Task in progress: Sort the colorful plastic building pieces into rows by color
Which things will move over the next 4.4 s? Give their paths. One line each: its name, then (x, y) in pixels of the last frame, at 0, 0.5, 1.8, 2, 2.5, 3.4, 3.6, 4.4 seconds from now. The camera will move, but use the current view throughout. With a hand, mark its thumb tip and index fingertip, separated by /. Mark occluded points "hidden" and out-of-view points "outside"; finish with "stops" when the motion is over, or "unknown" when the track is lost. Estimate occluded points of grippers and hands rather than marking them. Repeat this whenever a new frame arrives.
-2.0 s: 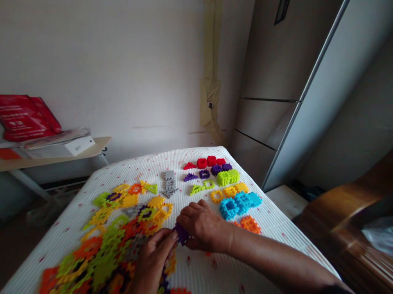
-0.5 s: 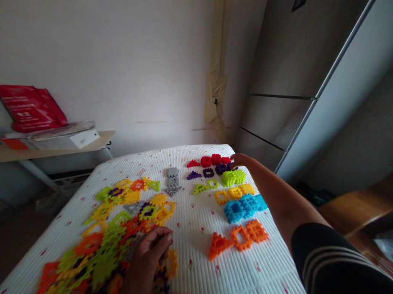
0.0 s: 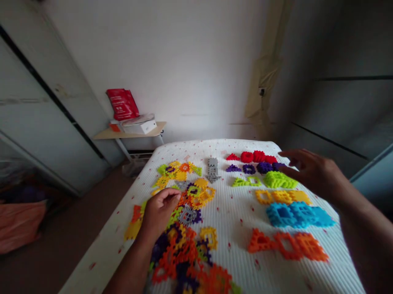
purple square frame piece: (193, 190) (193, 190) hidden hidden (187, 188) (213, 225) (218, 228) (249, 167)
left hand: (180, 196)/(180, 196) (184, 189)/(185, 190) (196, 187)/(190, 188) (191, 184)/(187, 186) (182, 188)/(181, 181) (199, 220)/(207, 221) (203, 222)/(211, 220) (199, 215)/(205, 213)
right hand: (281, 166)/(279, 155) (259, 232)/(249, 221) (247, 240)/(238, 236) (247, 240)/(238, 236) (242, 238)/(234, 234) (222, 239)/(210, 214) (223, 244)/(208, 220) (255, 171)/(249, 164)

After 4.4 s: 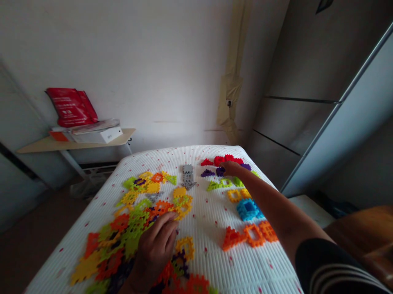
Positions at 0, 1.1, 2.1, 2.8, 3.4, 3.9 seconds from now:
purple square frame piece: (140, 182) (140, 182) (147, 182) (172, 208) (177, 213) (177, 221)
left hand: (172, 227)/(179, 223) (159, 217)/(167, 214) (149, 186)/(146, 183) (172, 216)/(167, 195) (177, 226)/(175, 208) (170, 224)/(176, 211)
right hand: (226, 174)/(221, 168) (225, 170)/(221, 165) (210, 253)/(200, 251) (193, 217)/(183, 202) (182, 229)/(176, 212) (187, 231)/(176, 212)

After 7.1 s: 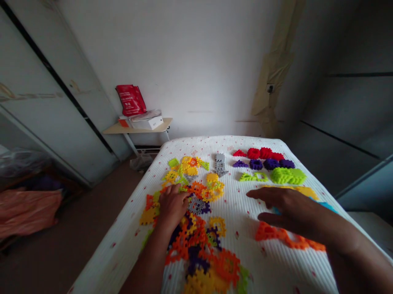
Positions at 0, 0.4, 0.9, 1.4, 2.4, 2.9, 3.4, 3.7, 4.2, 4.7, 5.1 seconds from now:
purple square frame piece: hidden hidden (193, 191) (196, 194) (202, 201) (213, 210) (216, 210) (222, 205) (258, 161) stops
left hand: (186, 200)/(190, 194) (190, 201)/(191, 192) (191, 198)/(191, 197) (194, 198)/(193, 201) (199, 201)/(206, 201) (205, 211)/(211, 210) (210, 212)/(208, 206) (210, 208)/(208, 197) (205, 200)/(202, 193) stops
right hand: (261, 213)/(247, 196) (254, 220)/(241, 201) (252, 226)/(237, 205) (250, 224)/(236, 205) (234, 208)/(222, 200) (222, 210)/(211, 203) (222, 212)/(213, 201) (232, 209)/(220, 193) (261, 165)/(256, 156) (261, 166)/(256, 158) (261, 164)/(254, 153)

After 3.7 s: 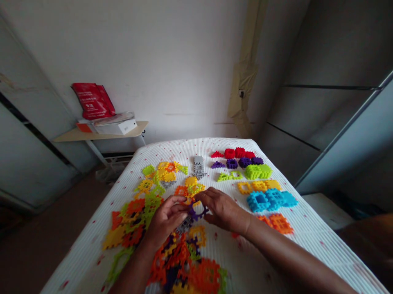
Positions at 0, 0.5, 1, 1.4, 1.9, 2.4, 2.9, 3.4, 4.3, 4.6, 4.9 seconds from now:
purple square frame piece: (198, 210) (232, 160) stops
purple lattice square piece: (187, 215) (187, 215) (187, 215) (187, 215) (187, 215) (193, 217) (186, 200) (193, 205) (236, 158) (244, 154) (250, 151)
gray lattice square piece: (184, 225) (184, 225) (184, 225) (184, 225) (184, 218) (187, 219) (177, 206) (182, 210) stops
left hand: (186, 214)/(184, 203) (181, 207)/(179, 199) (180, 207)/(179, 200) (179, 208)/(179, 202) (189, 218)/(183, 214) (187, 222)/(187, 211) (180, 206)/(179, 196) (185, 211)/(183, 200) (181, 210)/(183, 200) (179, 211)/(185, 202) (178, 210)/(183, 202)
right hand: (209, 212)/(196, 197) (236, 165)/(231, 156) (236, 165)/(232, 158) (235, 163)/(229, 153) (226, 194)/(218, 182) (224, 203)/(216, 190) (206, 210)/(196, 197) (198, 212)/(190, 198) (238, 165)/(232, 151) unknown

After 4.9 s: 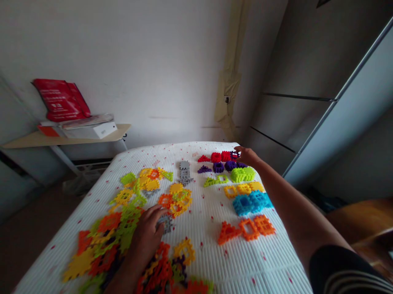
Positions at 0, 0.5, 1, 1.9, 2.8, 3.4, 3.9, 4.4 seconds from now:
purple lattice square piece: (235, 155) (236, 163) (235, 163) hidden (242, 164) stops
purple square frame piece: hidden hidden hidden (126, 277) (154, 243) (168, 212) (162, 216) (170, 218)
left hand: (160, 222)/(167, 212) (162, 222)/(168, 212) (162, 221)/(168, 213) (143, 215)/(153, 207) (155, 249)/(154, 233) (167, 215)/(159, 194) (159, 223)/(157, 204) (168, 221)/(167, 212)
right hand: (237, 160)/(233, 150) (236, 165)/(232, 161) (230, 163)/(231, 161) (226, 184)/(217, 170) (212, 210)/(203, 197) (193, 216)/(185, 205) (182, 221)/(177, 209) (177, 221)/(175, 219)

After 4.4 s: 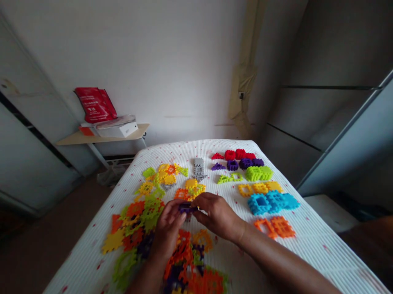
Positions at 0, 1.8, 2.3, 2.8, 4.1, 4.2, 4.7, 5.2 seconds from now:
purple square frame piece: (187, 209) (233, 161) (232, 162) stops
heap of mixed colorful building pieces: (160, 231) (160, 231) (160, 231) (160, 231) (157, 240) (155, 231) (155, 223) (159, 217)
left hand: (186, 212)/(184, 204) (185, 209)/(189, 215) (186, 209)/(189, 217) (186, 210)/(188, 216) outside/(154, 256) (161, 287)/(155, 244) (144, 243)/(145, 227) (166, 231)/(172, 224)
right hand: (194, 213)/(192, 211) (239, 164)/(232, 155) unknown

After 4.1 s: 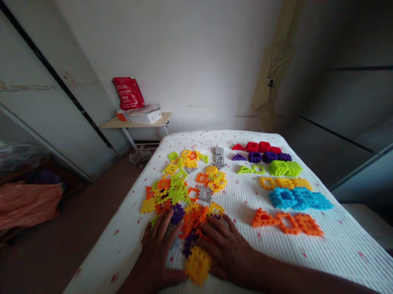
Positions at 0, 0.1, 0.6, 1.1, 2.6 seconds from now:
heap of mixed colorful building pieces: (187, 208) (187, 201) (189, 193) (191, 190) (190, 188)
left hand: (181, 272)/(180, 223) (185, 248)/(181, 215) (172, 211)/(173, 200) (190, 205)/(195, 201) (197, 210)/(197, 206)
right hand: (212, 273)/(199, 242) (207, 248)/(198, 227) (203, 245)/(198, 242) (200, 256)/(201, 255) (207, 244)/(204, 244)

